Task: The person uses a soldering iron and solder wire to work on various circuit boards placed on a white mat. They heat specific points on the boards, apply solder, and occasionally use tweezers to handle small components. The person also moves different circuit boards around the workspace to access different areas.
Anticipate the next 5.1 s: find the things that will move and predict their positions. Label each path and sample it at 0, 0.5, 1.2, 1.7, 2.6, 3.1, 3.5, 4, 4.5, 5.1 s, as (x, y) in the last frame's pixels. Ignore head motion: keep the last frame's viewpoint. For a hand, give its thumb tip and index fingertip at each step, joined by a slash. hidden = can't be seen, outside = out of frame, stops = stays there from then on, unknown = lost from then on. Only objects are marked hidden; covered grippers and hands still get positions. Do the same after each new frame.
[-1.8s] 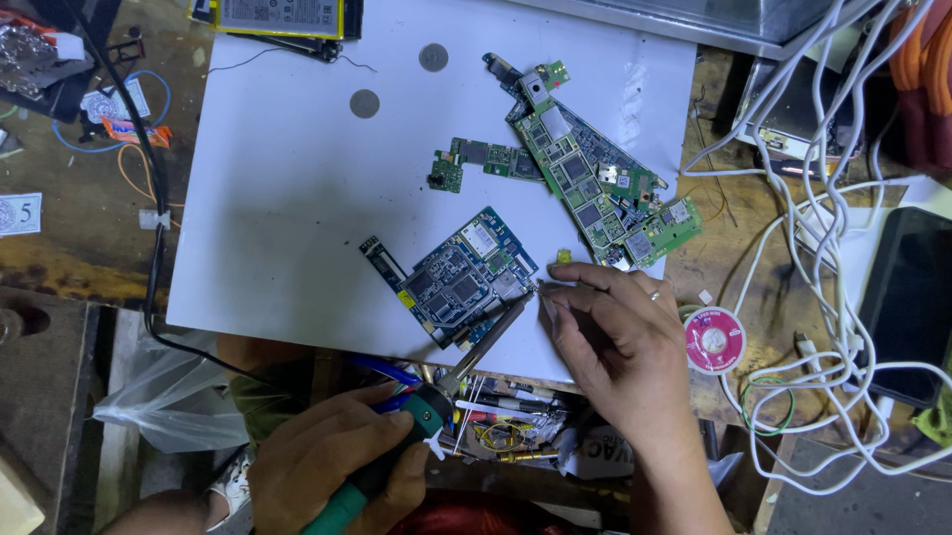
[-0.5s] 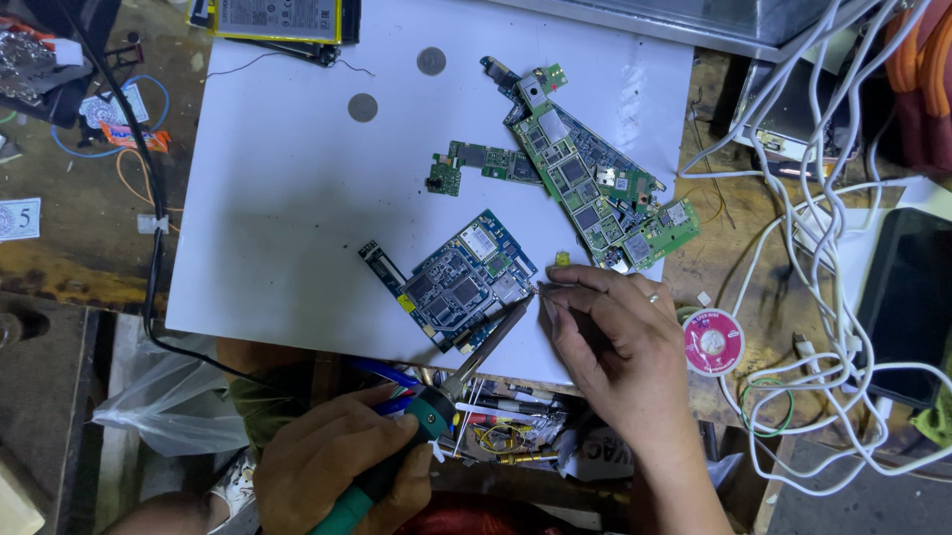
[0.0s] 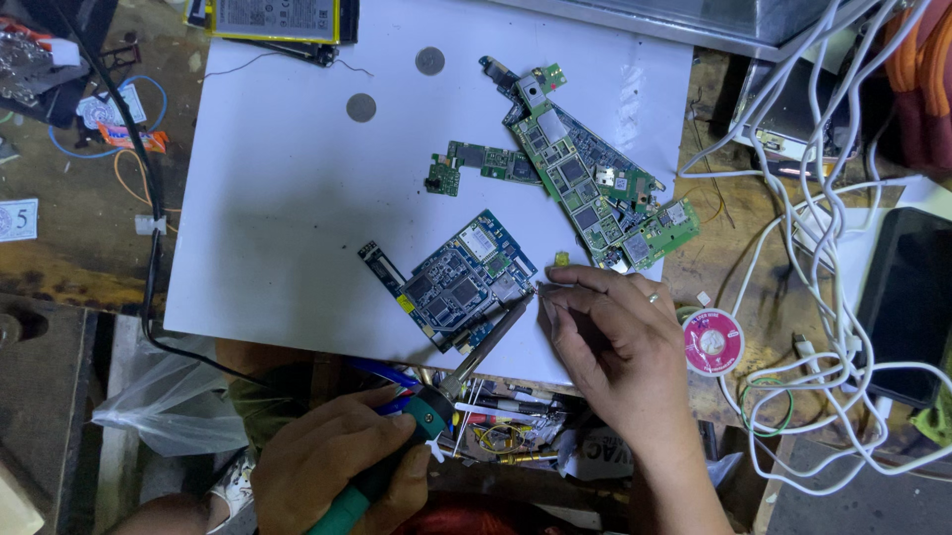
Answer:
left hand: (429, 453)/(409, 418) (428, 444)/(406, 417) (439, 448)/(417, 420) (441, 455)/(432, 433) (423, 445)/(401, 417) (425, 443)/(407, 414) (430, 445)/(412, 416) (434, 446)/(419, 421) (426, 440)/(404, 408) (421, 445)/(410, 410)

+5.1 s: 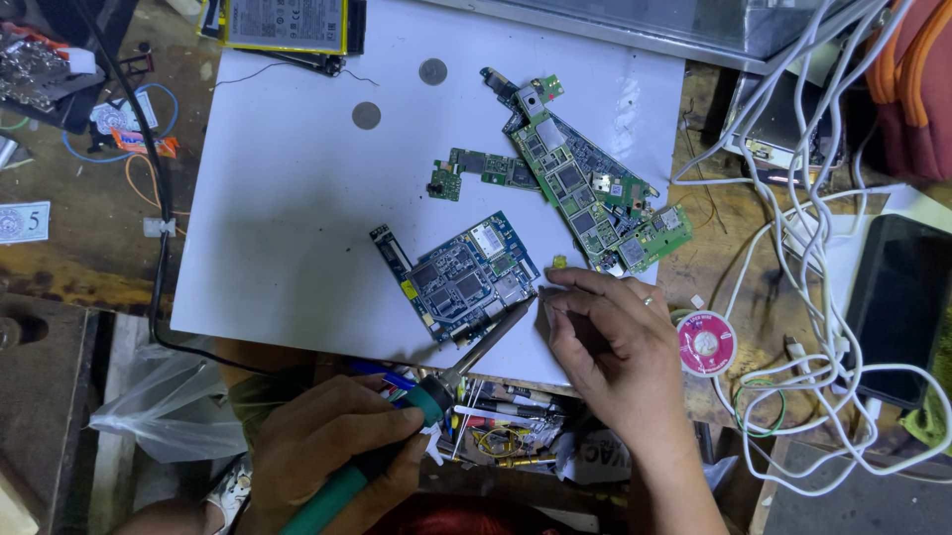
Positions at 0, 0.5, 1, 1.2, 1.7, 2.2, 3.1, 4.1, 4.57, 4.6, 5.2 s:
soldering iron with teal handle: (428, 401) (425, 397) (418, 389) (419, 389) (414, 389) (397, 389) (397, 405) (395, 444) (394, 453) (393, 454) (427, 465)
square blue circuit board: (464, 278) (468, 271) (476, 267) (476, 269) (476, 269) (474, 252) (476, 255) (485, 265) stops
left hand: (420, 447)/(410, 412) (415, 438)/(405, 403) (405, 423)/(395, 393) (407, 423)/(393, 389) (401, 421)/(391, 390) (380, 422)/(370, 391) (388, 438)/(370, 411) (396, 483)/(369, 454) (397, 486)/(371, 469) (397, 486)/(372, 470) (438, 503)/(411, 484)
right hand: (552, 321)/(553, 303) (554, 325)/(556, 307) (549, 327)/(555, 312) (550, 327)/(554, 312) (550, 329)/(556, 314) (551, 327)/(563, 315) (536, 325)/(548, 301) (532, 337)/(531, 318) stops

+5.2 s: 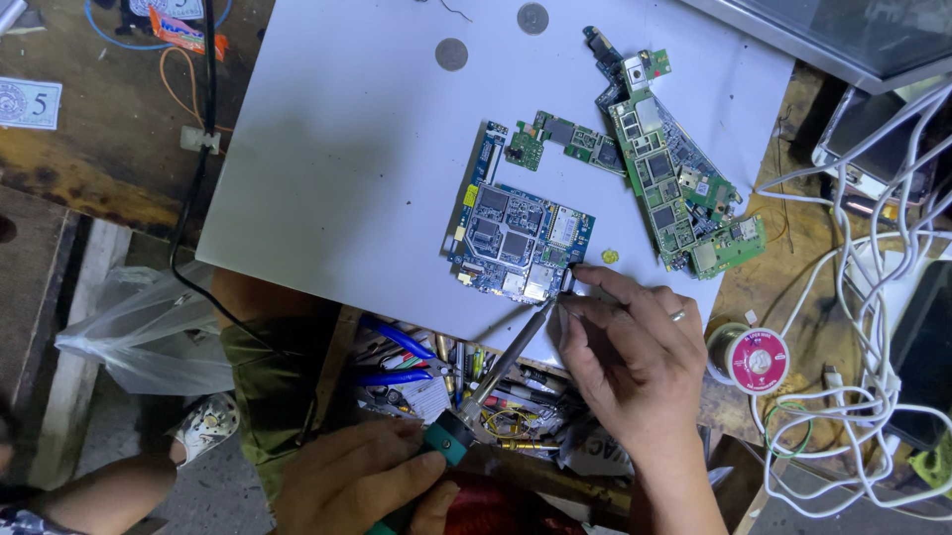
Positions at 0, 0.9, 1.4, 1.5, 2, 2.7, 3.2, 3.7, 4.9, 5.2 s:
soldering iron with teal handle: (446, 438) (453, 440) (460, 438) (460, 437) (459, 432) (443, 437) (444, 433) (431, 433) (440, 452) (440, 466)
square blue circuit board: (519, 239) (517, 236) (519, 234) (519, 233) (521, 222) (526, 200) (538, 182) (533, 195) stops
left hand: (453, 479)/(430, 457) (464, 478)/(452, 458) (460, 489)/(465, 462) (459, 485)/(462, 458) (457, 477)/(458, 460) (444, 469)/(440, 465) (454, 468)/(449, 459) (441, 460)/(423, 452) (450, 483)/(436, 476) (452, 492)/(436, 497)
right hand: (569, 322)/(574, 305) (567, 323)/(573, 303) (566, 318)/(573, 301) (567, 316)/(574, 299) (571, 312)/(578, 298) (576, 306)/(582, 294) (579, 289)/(585, 288) (572, 303)/(580, 299) (571, 298)/(578, 289) (572, 300)/(578, 290)

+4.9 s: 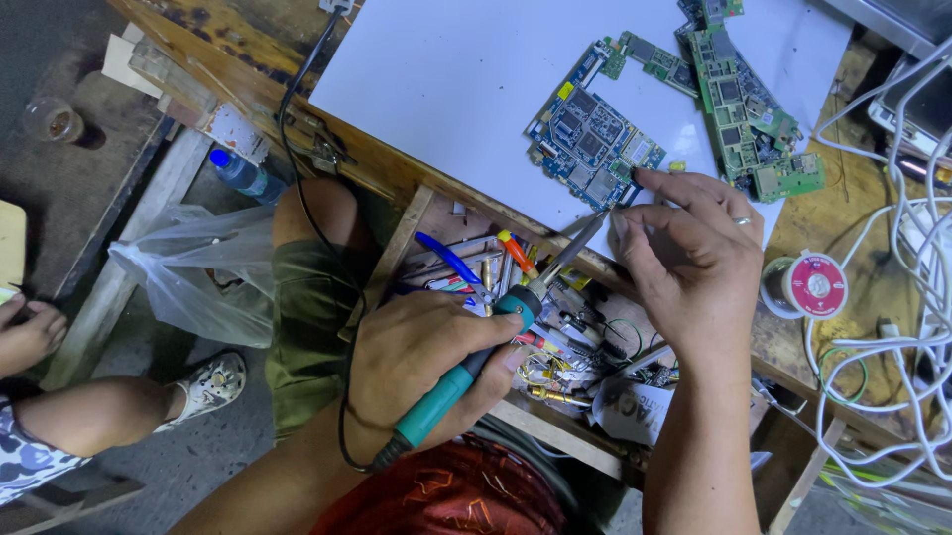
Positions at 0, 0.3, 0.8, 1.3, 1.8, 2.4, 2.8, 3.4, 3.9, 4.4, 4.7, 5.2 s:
soldering iron with teal handle: (516, 309) (519, 315) (519, 309) (496, 311) (382, 276) (345, 190) (344, 108) (410, 47) (401, 47) (392, 44) (387, 50) (392, 40)
square blue circuit board: (595, 144) (596, 142) (595, 142) (589, 133) (589, 133) (574, 108) (517, 39) stops
large green L-shaped circuit board: (729, 101) (729, 101) (729, 101) (729, 101) (729, 101) (729, 101) (715, 62) (720, 79) (721, 79) outside outside outside
left hand: (516, 352)/(513, 324) (519, 357)/(518, 331) (521, 346)/(516, 323) (492, 352)/(481, 321) (361, 307)/(352, 278) (301, 221)/(302, 189) (297, 116)/(300, 115) (367, 42)/(375, 43) (359, 45)/(368, 35) (346, 42)/(357, 43) (341, 45)/(353, 50) (344, 41)/(357, 41)
right hand: (624, 227)/(632, 216) (625, 227)/(633, 216) (624, 228)/(633, 218) (671, 212)/(674, 204) (671, 223)/(678, 206) (551, 221)/(599, 143) (655, 169)/(721, 97) (744, 199)/(753, 170) (720, 164)/(779, 111) outside outside/(885, 228) (940, 309)/(858, 243)

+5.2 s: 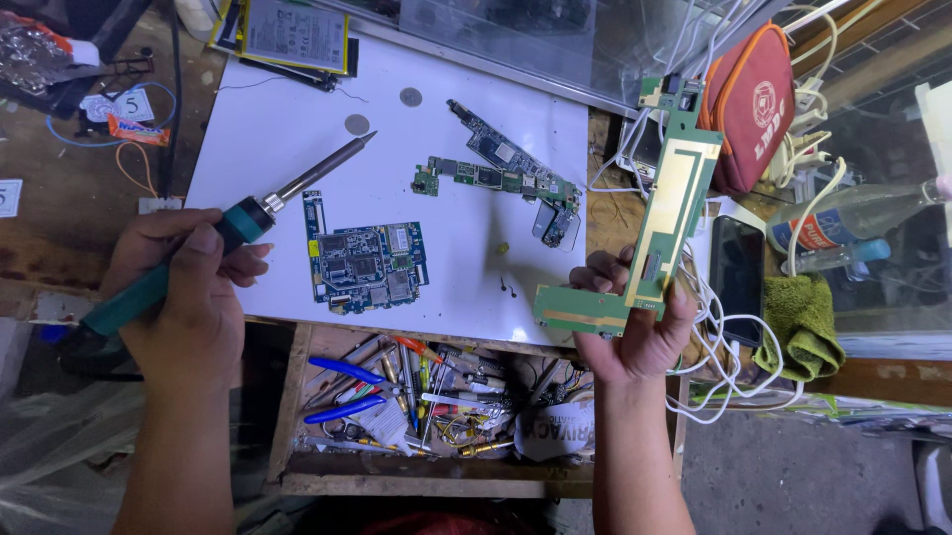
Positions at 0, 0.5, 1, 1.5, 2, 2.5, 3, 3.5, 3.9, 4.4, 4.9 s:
soldering iron with teal handle: (245, 220) (245, 221) (130, 250) (171, 297) (229, 328) (349, 338) (425, 293) (417, 318) (429, 327) stops
large green L-shaped circuit board: (668, 213) (667, 220) (355, 259) (304, 240) stops
narrow green circuit board: (497, 178) (497, 178) (497, 178) (497, 178) (480, 191) (496, 235) (498, 250) stops
long blue L-shaped circuit board: (513, 155) (513, 155) (513, 155) (513, 155) (490, 173) (515, 217) (523, 216) (524, 221) (516, 221) (509, 229) (505, 231)
left hand: (201, 235)/(213, 229) (200, 237)/(211, 231) (55, 294)/(79, 275) (109, 336)/(120, 329) (174, 360)/(186, 342) (310, 353)/(315, 335) (396, 298)/(400, 290) (389, 316)/(386, 307) (404, 322)/(404, 311) (411, 316)/(408, 307) (408, 315)/(406, 308)
right hand: (684, 299)/(629, 269) (684, 304)/(626, 275) (409, 322)/(409, 275) (504, 242)/(515, 205) (561, 255)/(570, 245) (546, 327)/(554, 314) (547, 326)/(552, 308) (541, 341)/(557, 320) (543, 342)/(549, 329) (540, 345)/(547, 333) (535, 347)/(541, 336)

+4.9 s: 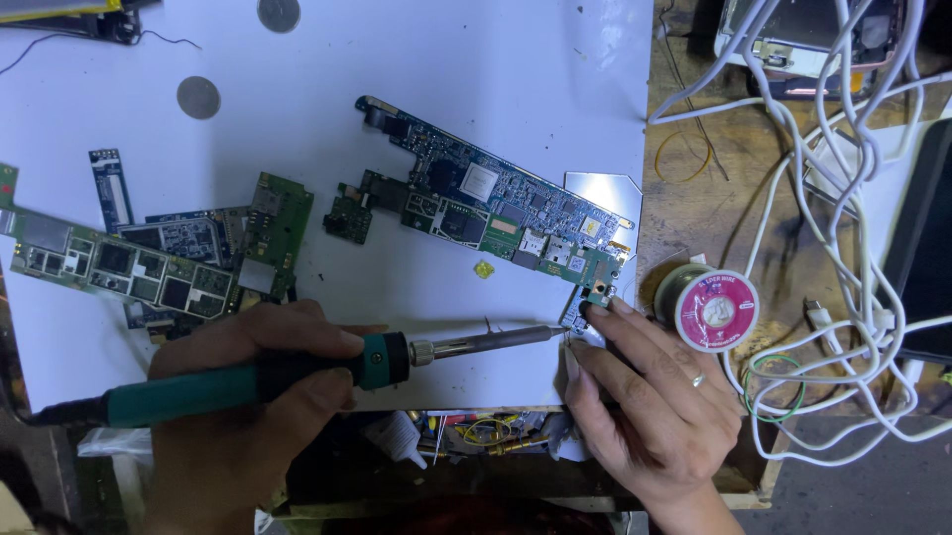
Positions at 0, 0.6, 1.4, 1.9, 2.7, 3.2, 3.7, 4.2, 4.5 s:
soldering iron with teal handle: (381, 360) (379, 360) (384, 350) (359, 333) (347, 310) (339, 248) (338, 259) (270, 257) (278, 266)
long blue L-shaped circuit board: (503, 189) (502, 190) (511, 183) (561, 189) (576, 252) (594, 282) (582, 332) (521, 410) (504, 354)
left hand: (342, 371)/(348, 342) (341, 363)/(343, 344) (348, 351)/(346, 335) (301, 335)/(318, 302) (291, 325)/(297, 294) (283, 255)/(301, 239) (282, 266)/(298, 247) (214, 307)/(224, 261) (220, 314)/(231, 267)
right hand: (577, 355)/(586, 342) (577, 355)/(586, 343) (582, 347)/(592, 339) (607, 350)/(617, 337) (610, 366)/(631, 353) (604, 361)/(634, 343) (599, 383)/(624, 361) (566, 367)/(561, 330) (522, 316)/(514, 293)

